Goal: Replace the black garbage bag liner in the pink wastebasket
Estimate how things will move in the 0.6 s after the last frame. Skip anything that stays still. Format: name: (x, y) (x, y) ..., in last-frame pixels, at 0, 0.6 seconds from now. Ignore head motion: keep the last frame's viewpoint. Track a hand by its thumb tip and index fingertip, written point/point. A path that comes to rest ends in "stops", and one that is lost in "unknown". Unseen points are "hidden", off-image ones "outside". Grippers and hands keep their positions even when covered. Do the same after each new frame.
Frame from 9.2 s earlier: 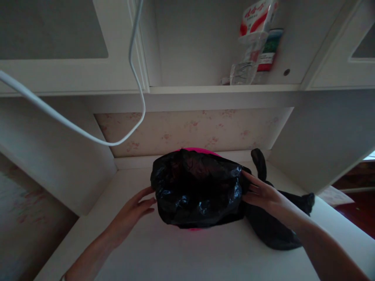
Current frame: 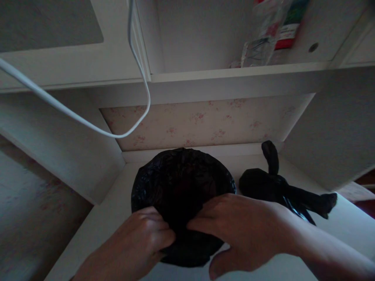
loose black garbage bag: (182, 199) (173, 203)
left hand: (162, 239)/(165, 255) (163, 254)/(180, 250)
right hand: outside/(192, 232) (211, 246)/(209, 228)

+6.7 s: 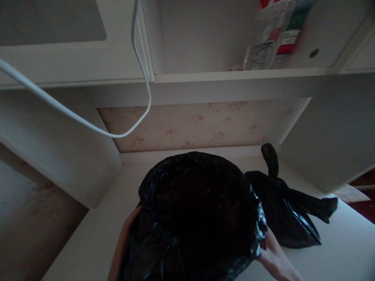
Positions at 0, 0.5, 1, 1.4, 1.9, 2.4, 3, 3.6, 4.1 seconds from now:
loose black garbage bag: (196, 219) (197, 215) (197, 206) (194, 202) (193, 202) (192, 208) (195, 195) (196, 191) (195, 195)
left hand: (138, 233)/(136, 212) (143, 224)/(145, 212) (147, 210)/(154, 212) (149, 216)/(154, 197) (155, 225)/(154, 194) (163, 222)/(154, 193) (144, 201)/(132, 187) (145, 183)/(146, 171) (156, 195)/(157, 186)
right hand: (244, 238)/(241, 201) (249, 217)/(248, 180) (246, 197)/(233, 174) (243, 192)/(235, 169) (244, 223)/(239, 199) (244, 233)/(236, 228) (269, 205)/(261, 170) (254, 179)/(246, 169) (229, 140)/(226, 138)

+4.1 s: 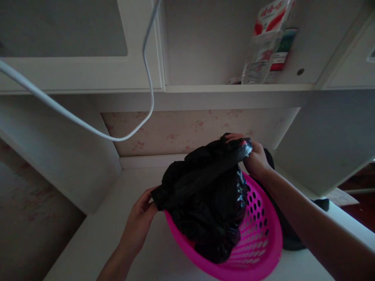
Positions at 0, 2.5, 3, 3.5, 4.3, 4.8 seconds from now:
pink plastic wastebasket: (243, 234) hidden hidden (214, 225) stops
loose black garbage bag: (204, 195) (133, 209) (128, 202) (122, 209) stops
knotted full black garbage bag: (291, 233) (291, 233) (291, 233) (291, 233) (295, 211) hidden
left hand: (163, 198)/(162, 189) (155, 227)/(155, 208) (141, 223)/(142, 203) (159, 237)/(163, 223) (153, 242)/(159, 230) (156, 241)/(160, 233)

